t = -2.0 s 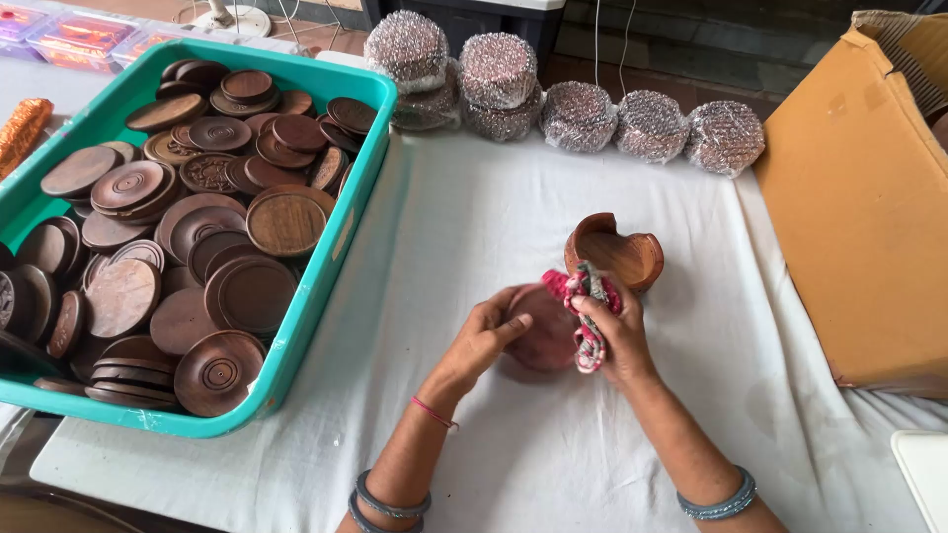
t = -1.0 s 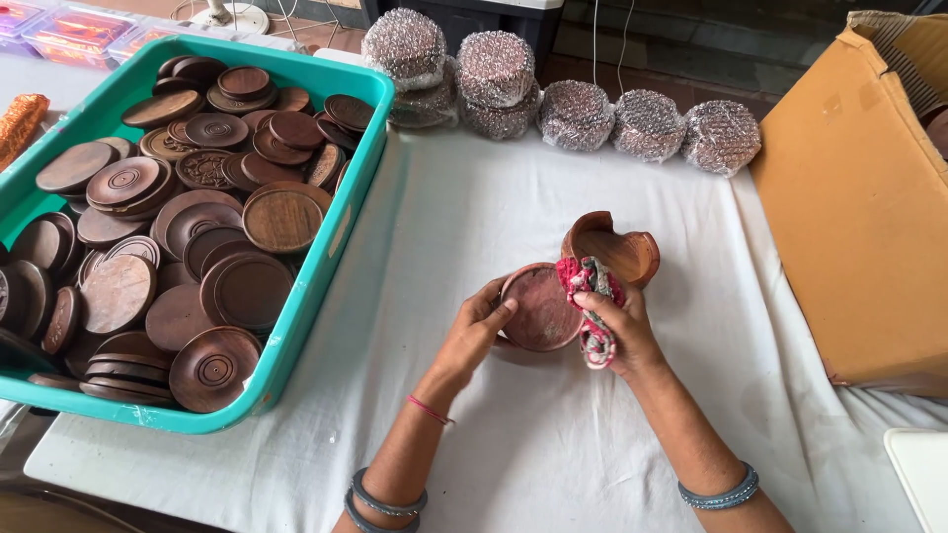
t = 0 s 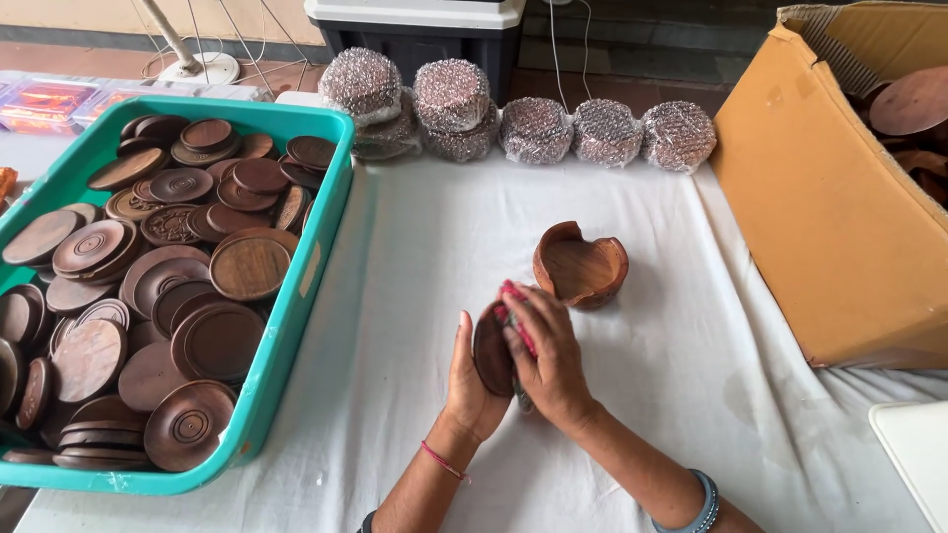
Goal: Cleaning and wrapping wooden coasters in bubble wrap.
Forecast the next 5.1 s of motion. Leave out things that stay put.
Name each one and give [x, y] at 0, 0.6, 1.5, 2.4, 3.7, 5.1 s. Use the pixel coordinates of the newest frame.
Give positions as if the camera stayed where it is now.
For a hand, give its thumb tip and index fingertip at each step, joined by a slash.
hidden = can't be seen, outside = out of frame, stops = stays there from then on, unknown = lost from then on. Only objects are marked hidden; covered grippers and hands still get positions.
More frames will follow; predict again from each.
pink and grey cloth: [518, 326] [511, 334] [516, 377] [488, 392] [594, 376] [594, 376]
reddish wooden coaster: [495, 349] [495, 348] [497, 352] [481, 330] [601, 257] [281, 172]
left hand: [457, 314]/[509, 294] [454, 315]/[502, 290] [452, 314]/[480, 303] [443, 306]/[482, 281] [519, 334]/[535, 331] [276, 169]/[282, 166]
right hand: [505, 331]/[502, 292] [507, 339]/[508, 298] [522, 352]/[518, 315] [490, 393]/[473, 357] [624, 246]/[626, 233] [538, 331]/[537, 319]

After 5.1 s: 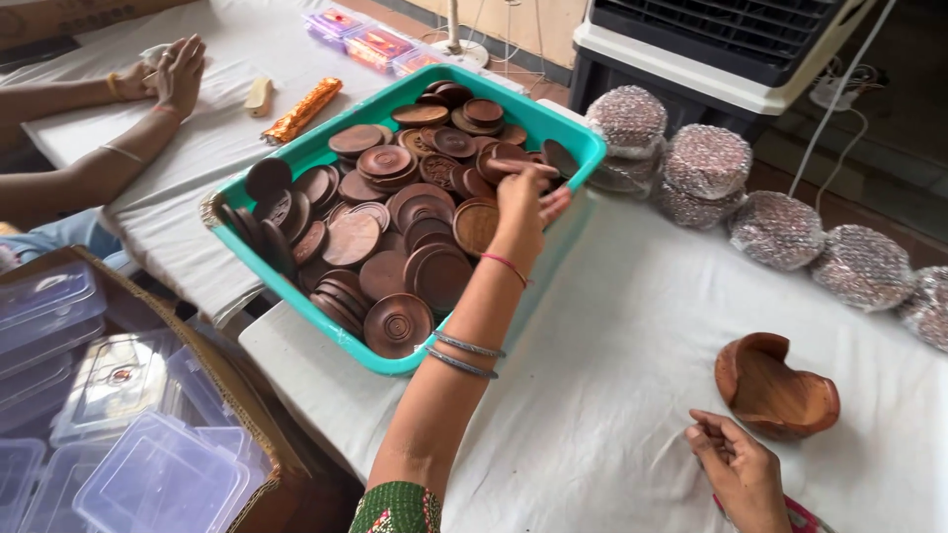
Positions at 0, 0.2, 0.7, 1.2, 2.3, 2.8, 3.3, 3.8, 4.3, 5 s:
pink and grey cloth: [800, 517] [800, 517] [800, 517] [800, 517] [800, 517] [800, 517] [800, 517] [800, 517] outside [639, 398]
engraved brown wooden coaster: hidden hidden hidden hidden hidden hidden hidden [365, 224] [618, 356] [629, 376]
smooth brown wooden coaster: hidden hidden hidden hidden [287, 207] [275, 191] [343, 217] [351, 214] [362, 211] [362, 211]
left hand: [535, 166]/[536, 165] [549, 170]/[549, 167] [397, 257]/[373, 194] [377, 175]/[370, 153] [308, 208]/[278, 195] [256, 164]/[251, 158] [343, 213]/[331, 187] [370, 204]/[344, 184] [617, 319]/[605, 320] [589, 338]/[643, 346]
right hand: [693, 427]/[693, 414] [680, 432]/[684, 424] [672, 438]/[674, 431] [672, 440]/[676, 431] [676, 449]/[680, 442] [675, 452]/[678, 442] [675, 452]/[678, 442] [682, 452]/[681, 430] outside/[768, 507] [602, 417]/[608, 377]

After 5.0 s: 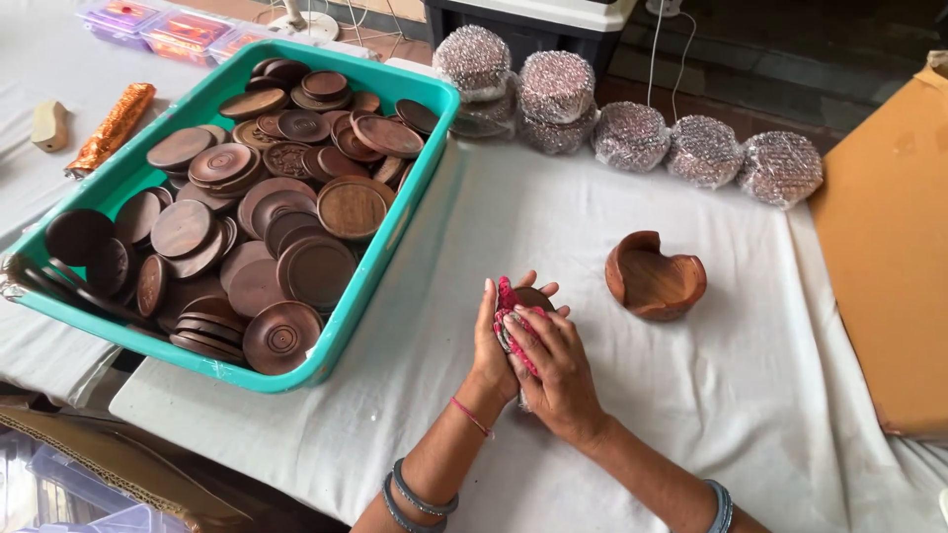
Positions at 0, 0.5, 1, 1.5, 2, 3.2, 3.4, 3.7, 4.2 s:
pink and grey cloth: [515, 329] [503, 333] [513, 301] [520, 278] [509, 324] [494, 301] [511, 267] [551, 318] [524, 283]
engraved brown wooden coaster: [529, 306] [494, 298] [489, 302] [506, 316] hidden [502, 290] [503, 314] [518, 323] [505, 317]
left hand: [483, 283]/[535, 274] [461, 269]/[493, 247] [451, 275]/[487, 252] [486, 279]/[512, 261] [486, 291]/[521, 271] [460, 278]/[506, 261] [481, 282]/[515, 274] [478, 283]/[514, 299] [474, 282]/[525, 273]
right hand: [513, 353]/[507, 315] [509, 358]/[503, 321] [520, 329]/[516, 294] [521, 294]/[520, 260] [515, 328]/[518, 297] [499, 340]/[486, 298] [514, 294]/[513, 253] [550, 311]/[549, 284] [528, 304]/[528, 267]

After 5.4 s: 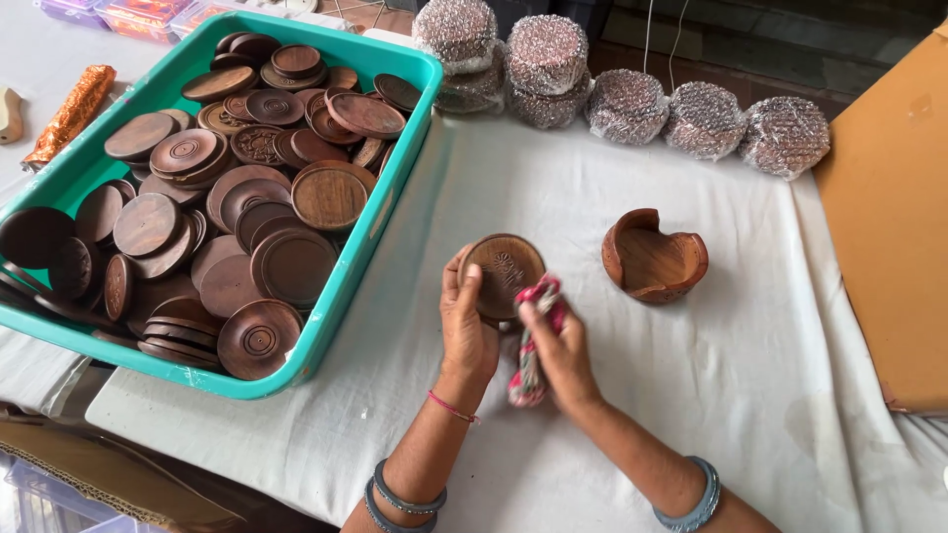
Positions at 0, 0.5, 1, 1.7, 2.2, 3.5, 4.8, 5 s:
pink and grey cloth: [535, 338] [582, 312] [530, 334] [536, 289] [560, 315] [578, 325] [541, 394] [537, 396]
engraved brown wooden coaster: [502, 278] [536, 297] [498, 297] [514, 312] [521, 308] [545, 319] [616, 245] [649, 247]
left hand: [472, 267]/[473, 253] [510, 286]/[510, 274] [456, 266]/[493, 256] [479, 278]/[522, 254] [480, 274]/[515, 265] [529, 291]/[538, 291] [589, 246]/[585, 246] [626, 237]/[625, 244]
right hand: [523, 311]/[515, 308] [567, 292]/[567, 283] [523, 340]/[531, 309] [534, 295]/[545, 257] [551, 294]/[558, 264] [574, 285]/[557, 293] [516, 359]/[535, 350] [513, 357]/[532, 357]

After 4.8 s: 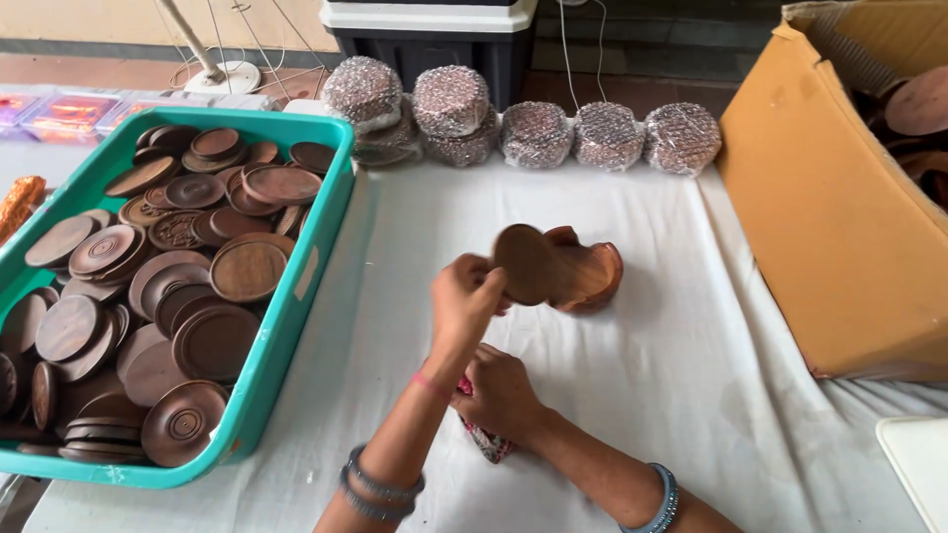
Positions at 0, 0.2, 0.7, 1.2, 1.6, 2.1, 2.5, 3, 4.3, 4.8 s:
pink and grey cloth: [477, 422] [477, 424] [474, 422] [469, 402] [469, 396] stops
engraved brown wooden coaster: [524, 265] [562, 261] [573, 272] [564, 282] stops
wide wooden coaster: [167, 278] [167, 278] [167, 278] [167, 278] [167, 278] [180, 265] [177, 233] hidden hidden hidden
left hand: [497, 271]/[497, 271] [538, 255]/[540, 261] [541, 266]/[528, 250] [327, 309]/[320, 296] [82, 309]/[80, 305] [208, 262]/[152, 259] [171, 221]/[138, 218] [151, 255]/[143, 230] [139, 312]/[87, 268] [91, 291]/[55, 247]

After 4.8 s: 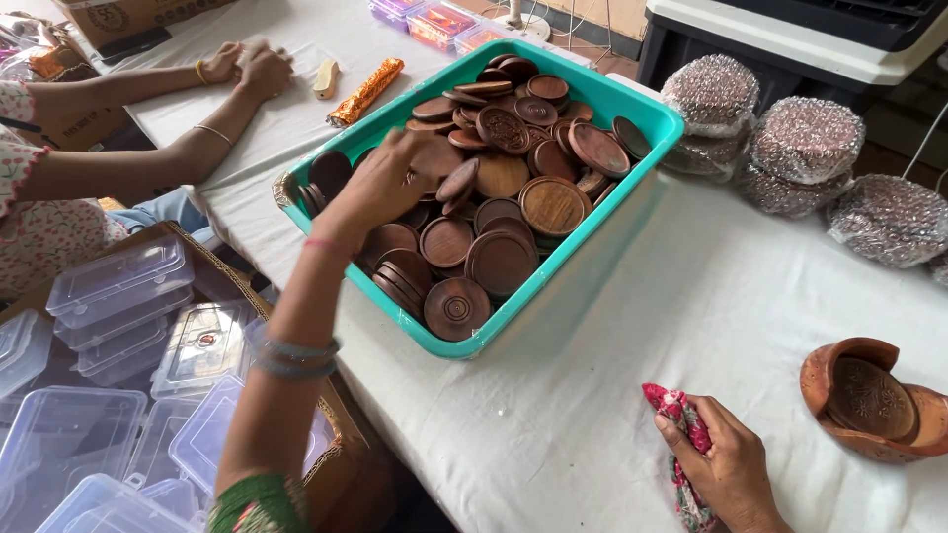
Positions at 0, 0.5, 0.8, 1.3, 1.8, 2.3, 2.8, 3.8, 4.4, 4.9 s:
pink and grey cloth: [683, 447] [684, 449] [680, 449] [682, 448] [682, 451] [682, 452] [680, 455] [733, 386] [713, 377] [725, 377]
dark wooden coaster: hidden hidden hidden hidden hidden hidden [403, 280] [709, 385] [687, 389] [694, 386]
ringed wooden coaster: hidden [407, 264] [430, 221] [438, 239] stops
left hand: [435, 179]/[429, 135] [417, 253]/[420, 228] [425, 196]/[418, 158] [372, 213]/[376, 195] [304, 180]/[294, 169] [369, 159]/[369, 148] [407, 278]/[392, 248] [704, 334]/[734, 356] [661, 330]/[717, 325] [670, 339]/[738, 346]
right hand: [662, 417]/[680, 421] [658, 413]/[678, 415] [659, 415]/[674, 418] [660, 417]/[677, 416] [659, 417]/[678, 415] [658, 415]/[678, 418] [659, 422]/[672, 418] [733, 397]/[753, 360] [724, 395]/[735, 357] [724, 397]/[744, 358]

